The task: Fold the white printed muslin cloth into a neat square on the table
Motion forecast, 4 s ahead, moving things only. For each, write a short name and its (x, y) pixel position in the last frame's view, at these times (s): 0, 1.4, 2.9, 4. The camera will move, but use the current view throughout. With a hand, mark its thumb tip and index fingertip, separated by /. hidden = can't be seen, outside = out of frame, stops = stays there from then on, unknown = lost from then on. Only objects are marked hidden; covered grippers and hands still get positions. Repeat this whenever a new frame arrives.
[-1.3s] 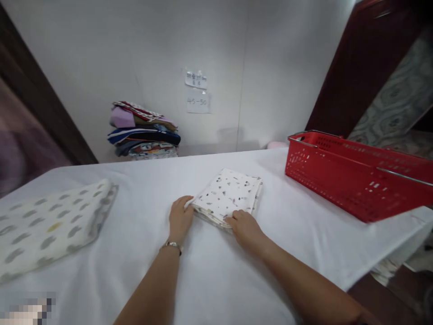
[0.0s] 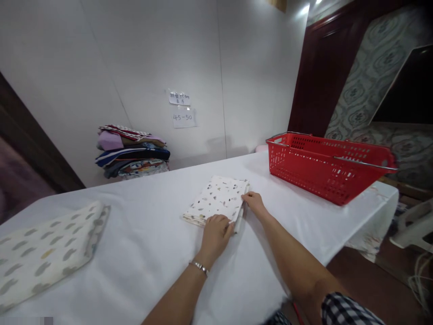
left hand: (233, 224)/(232, 229) (233, 230)/(233, 231) (237, 233)/(235, 232) (181, 223)/(183, 212)
right hand: (242, 197)/(244, 201) (246, 179)/(248, 180) (244, 182)/(246, 183) (213, 220)/(212, 210)

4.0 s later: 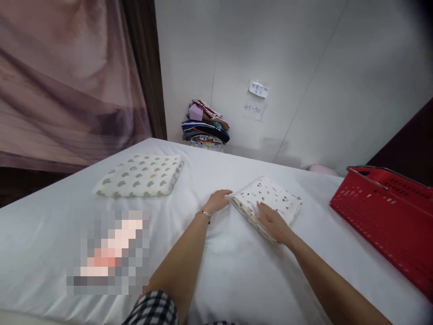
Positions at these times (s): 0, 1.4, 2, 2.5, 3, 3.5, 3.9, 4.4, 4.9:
white muslin cloth with small prints: (266, 204) (267, 204) (262, 205) (264, 207) (265, 207) (260, 205) (260, 201) (255, 200) (255, 201)
left hand: (228, 201)/(232, 193) (232, 199)/(238, 194) (223, 197)/(231, 192) (225, 199)/(232, 194) (230, 197)/(231, 193) (229, 195)/(228, 191) (258, 207)/(257, 197) (274, 225)/(268, 211) (263, 238)/(273, 222)
right hand: (258, 215)/(257, 206) (279, 243)/(263, 224) (269, 242)/(254, 228) (266, 246)/(256, 230) (266, 245)/(255, 230) (259, 245)/(249, 229) (270, 212)/(267, 202) (293, 198)/(295, 203) (290, 197)/(292, 199)

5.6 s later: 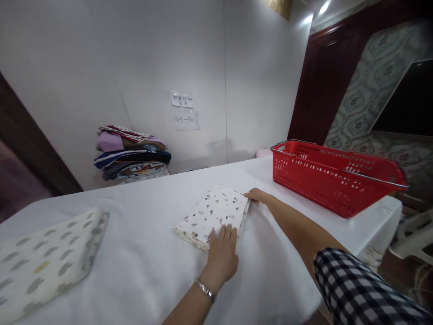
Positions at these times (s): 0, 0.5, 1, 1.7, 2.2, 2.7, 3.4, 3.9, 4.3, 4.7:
white muslin cloth with small prints: (214, 215) (219, 216) (223, 219) (221, 221) (223, 221) (223, 218) (223, 214) stops
left hand: (234, 255)/(236, 229) (241, 259)/(238, 231) (220, 233)/(210, 220) (221, 234)/(210, 220) unknown
right hand: (242, 195)/(247, 198) (246, 194)/(249, 196) (248, 197)/(248, 192) (217, 199)/(218, 190) (222, 203)/(222, 193) (239, 202)/(239, 194) (260, 208)/(258, 206) (263, 207)/(260, 208) (263, 194)/(261, 199) (259, 194)/(259, 199)

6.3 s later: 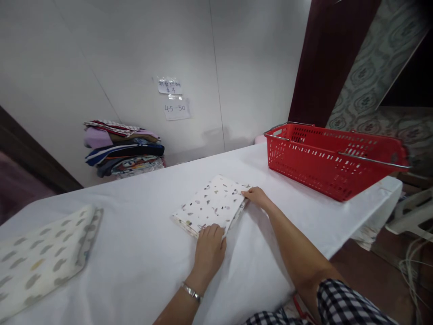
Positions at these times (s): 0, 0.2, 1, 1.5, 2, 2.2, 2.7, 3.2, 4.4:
left hand: (221, 237)/(224, 237) (221, 238)/(225, 236) (230, 223)/(226, 221) (228, 227)/(227, 229) (226, 233)/(228, 229) (226, 232)/(227, 229) (222, 230)/(227, 230) (221, 240)/(228, 235) (204, 220)/(201, 212)
right hand: (242, 193)/(247, 199) (243, 193)/(245, 198) (243, 191)/(249, 198) (246, 195)/(249, 199) (249, 186)/(251, 187) (249, 187)/(250, 188) (248, 186)/(249, 187) (251, 188)/(252, 184) (232, 203)/(232, 197)

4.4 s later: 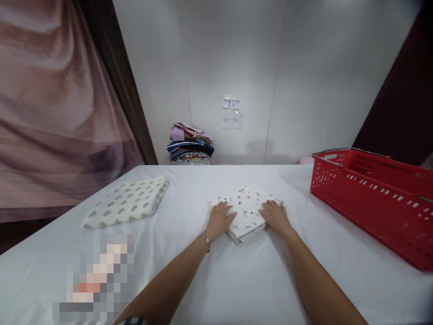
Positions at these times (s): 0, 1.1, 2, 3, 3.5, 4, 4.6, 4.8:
white muslin cloth with small prints: (248, 211) (229, 220) (227, 216) (226, 219) stops
left hand: (234, 214)/(232, 207) (205, 228)/(196, 233) (252, 235)/(249, 241) (255, 257)/(254, 253) (254, 262)/(253, 253) (253, 263)/(255, 250) (218, 230)/(212, 217) (214, 218)/(209, 212)
right hand: (262, 210)/(262, 205) (261, 206)/(261, 202) (255, 238)/(258, 240) (252, 209)/(256, 215) (253, 210)/(253, 211) (233, 220)/(238, 208) (232, 234)/(238, 219) (239, 214)/(246, 204)

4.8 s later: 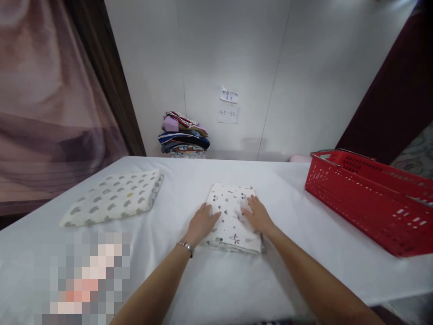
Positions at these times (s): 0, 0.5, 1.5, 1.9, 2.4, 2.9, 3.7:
white muslin cloth with small prints: (231, 216) (231, 215) (226, 208) stops
left hand: (219, 214)/(211, 208) (215, 202)/(207, 197) (202, 231)/(199, 219) (197, 236)/(199, 225) (191, 235)/(194, 231) (201, 228)/(205, 215) (214, 240)/(213, 219)
right hand: (243, 210)/(248, 200) (246, 198)/(254, 187) (244, 239)/(238, 227) (251, 239)/(241, 229) (254, 237)/(243, 229) (253, 237)/(241, 230) (231, 198)/(236, 191)

